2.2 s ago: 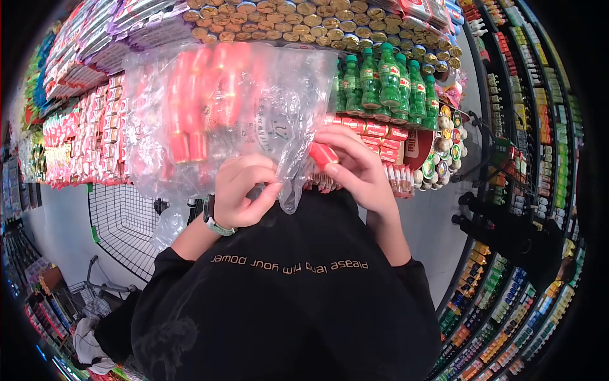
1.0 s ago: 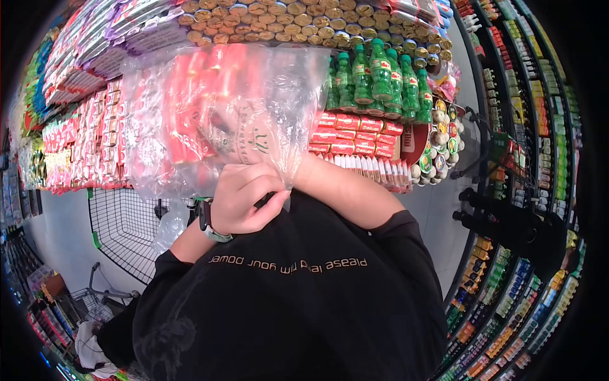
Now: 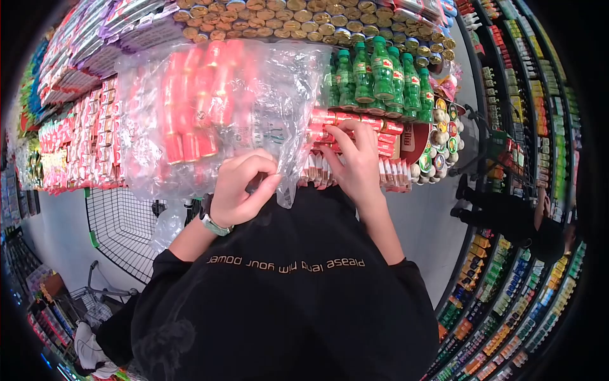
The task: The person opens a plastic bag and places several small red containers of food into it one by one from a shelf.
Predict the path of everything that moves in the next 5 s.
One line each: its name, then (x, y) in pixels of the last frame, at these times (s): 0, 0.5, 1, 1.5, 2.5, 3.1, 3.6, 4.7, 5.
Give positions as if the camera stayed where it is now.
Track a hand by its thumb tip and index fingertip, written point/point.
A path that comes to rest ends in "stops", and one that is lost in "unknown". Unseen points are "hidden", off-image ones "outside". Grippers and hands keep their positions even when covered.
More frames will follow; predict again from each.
small red can: (337, 136) (335, 137) (275, 135) (228, 143) stops
small red can: hidden hidden hidden hidden (394, 129) (394, 131) (394, 132) (393, 131) (387, 144)
left hand: (276, 176)/(272, 174) (275, 178)/(272, 175) (277, 185)/(271, 182) (278, 191)/(275, 191) (280, 193)/(275, 191) (284, 183)/(280, 180) (289, 182)/(284, 180) (284, 181)/(279, 180) (284, 185)/(279, 183)
right hand: (328, 149)/(332, 130) (336, 146)/(342, 126) (295, 157)/(280, 135) (245, 156)/(231, 133) (240, 159)/(233, 140) (383, 140)/(393, 130) (382, 134)/(398, 124) (389, 136)/(401, 124) (382, 158)/(397, 140)

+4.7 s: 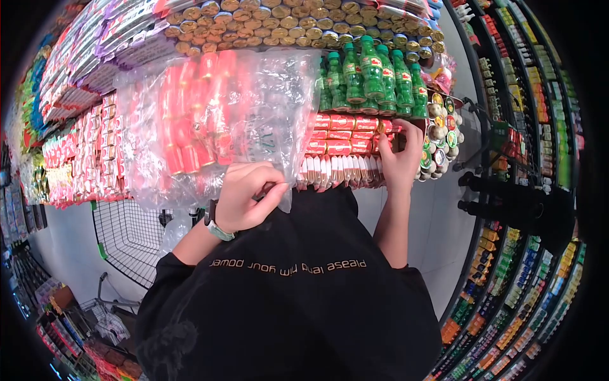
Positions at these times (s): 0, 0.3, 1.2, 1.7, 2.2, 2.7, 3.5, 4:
clear plastic bag: (215, 126) (218, 126) (205, 128) (201, 119) (220, 118) (222, 113) (215, 120) (208, 125)
small red can: (388, 129) (382, 142) (232, 91) stops
small red can: hidden hidden hidden hidden (373, 132) (371, 133) (351, 141) (255, 86)
left hand: (281, 185)/(276, 185) (282, 189)/(276, 187) (264, 194)/(258, 191) (256, 180)/(252, 178) (271, 174)/(269, 173) (281, 172)/(276, 171) (282, 180)/(279, 177) (275, 188)/(271, 186)
right hand: (385, 135)/(396, 122) (378, 157)/(391, 137) (252, 107)/(231, 73) (309, 150)/(299, 130) (362, 138)/(371, 120) (359, 131)/(373, 120) (348, 160)/(364, 134) (276, 116)/(257, 86)

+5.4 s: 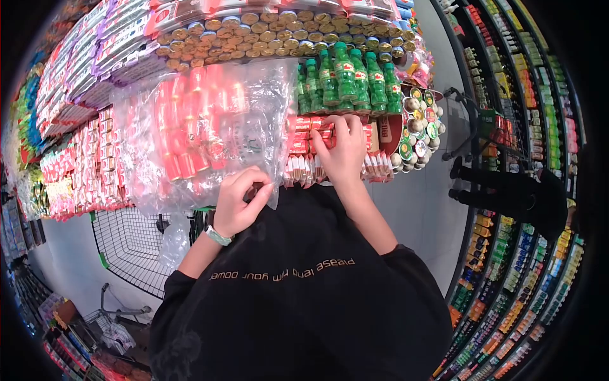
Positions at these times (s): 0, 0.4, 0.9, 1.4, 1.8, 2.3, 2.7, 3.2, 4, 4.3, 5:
small red can: (324, 134) (325, 134) (329, 131) (277, 141) (226, 127) stops
small red can: hidden hidden hidden hidden hidden hidden (307, 135) (305, 136) (264, 138) (240, 123) (240, 124)
left hand: (269, 186)/(266, 184) (265, 187)/(262, 186) (266, 185)/(263, 183) (268, 188)/(264, 187) (267, 189)/(264, 187) (268, 188)/(264, 186) (264, 188)/(261, 186) (264, 188)/(259, 185) (257, 187)/(253, 184) (263, 189)/(259, 186) (261, 187)/(258, 187)
right hand: (317, 132)/(329, 122) (316, 133)/(330, 119) (323, 137)/(333, 119) (288, 157)/(286, 138) (244, 145)/(231, 133) (272, 152)/(265, 137) (302, 137)/(311, 130) (295, 131)/(304, 126) (274, 155)/(272, 140) (259, 141)/(246, 127) (353, 139)/(360, 128)

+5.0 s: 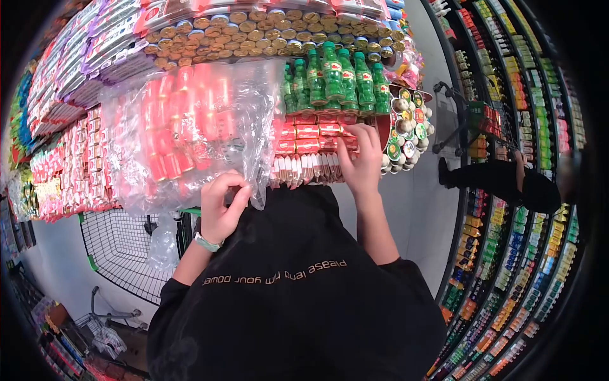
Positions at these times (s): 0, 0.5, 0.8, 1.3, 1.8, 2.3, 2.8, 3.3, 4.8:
small red can: (348, 144) (351, 144) (353, 145) (238, 157) (217, 155) stops
small red can: hidden hidden hidden (348, 132) (348, 132) (348, 132) (348, 132) (351, 131) (233, 152)
right hand: (340, 139)/(347, 128) (346, 144)/(357, 137) (350, 150)/(362, 138) (252, 179)/(246, 160) (239, 174)/(227, 160) (242, 177)/(231, 163) (296, 156)/(296, 148) (346, 136)/(356, 126) (249, 168)/(243, 153)

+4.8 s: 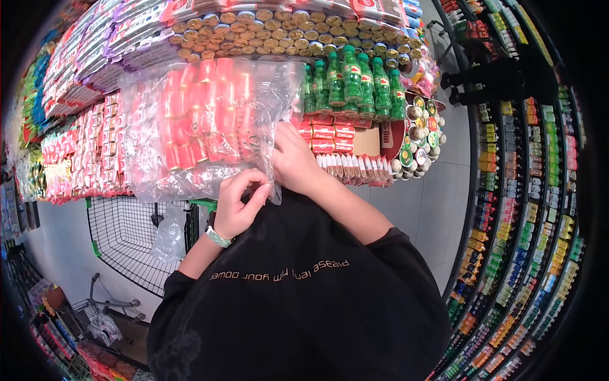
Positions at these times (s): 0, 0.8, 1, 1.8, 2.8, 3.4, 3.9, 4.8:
small red can: (344, 132) (346, 131) (345, 133) (269, 143) (252, 119) stops
small red can: (344, 146) (344, 146) (344, 146) (344, 146) (344, 146) (344, 145) (345, 140) (238, 80)
right hand: (265, 163)/(260, 147) (344, 134)/(357, 128) (341, 134)/(355, 128) (274, 163)/(271, 142) (276, 154)/(268, 131) (340, 147)/(351, 138) (343, 145)/(352, 132) (244, 125)/(234, 100)

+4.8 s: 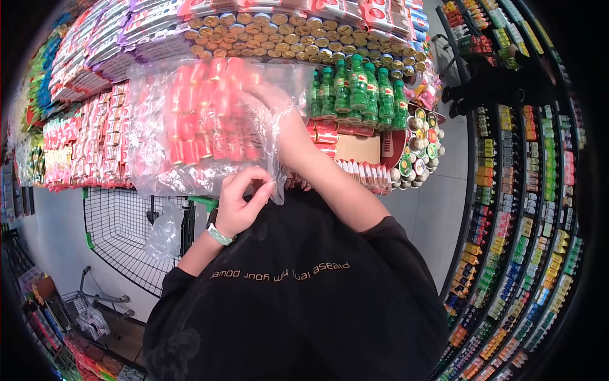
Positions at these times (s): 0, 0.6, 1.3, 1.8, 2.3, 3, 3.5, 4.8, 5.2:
small red can: (326, 138) (326, 138) (327, 137) (331, 138) (269, 143) (210, 127) hidden hidden hidden
small red can: (326, 150) (326, 150) (326, 150) (326, 150) (326, 150) (326, 150) (326, 150) (328, 146) (268, 154)
right hand: (251, 124)/(243, 99) (333, 151)/(339, 144) (323, 140)/(333, 131) (328, 141)/(340, 130) (271, 172)/(263, 152) (210, 151)/(196, 136) (231, 156)/(213, 137) (326, 152)/(338, 135) (279, 174)/(271, 153)

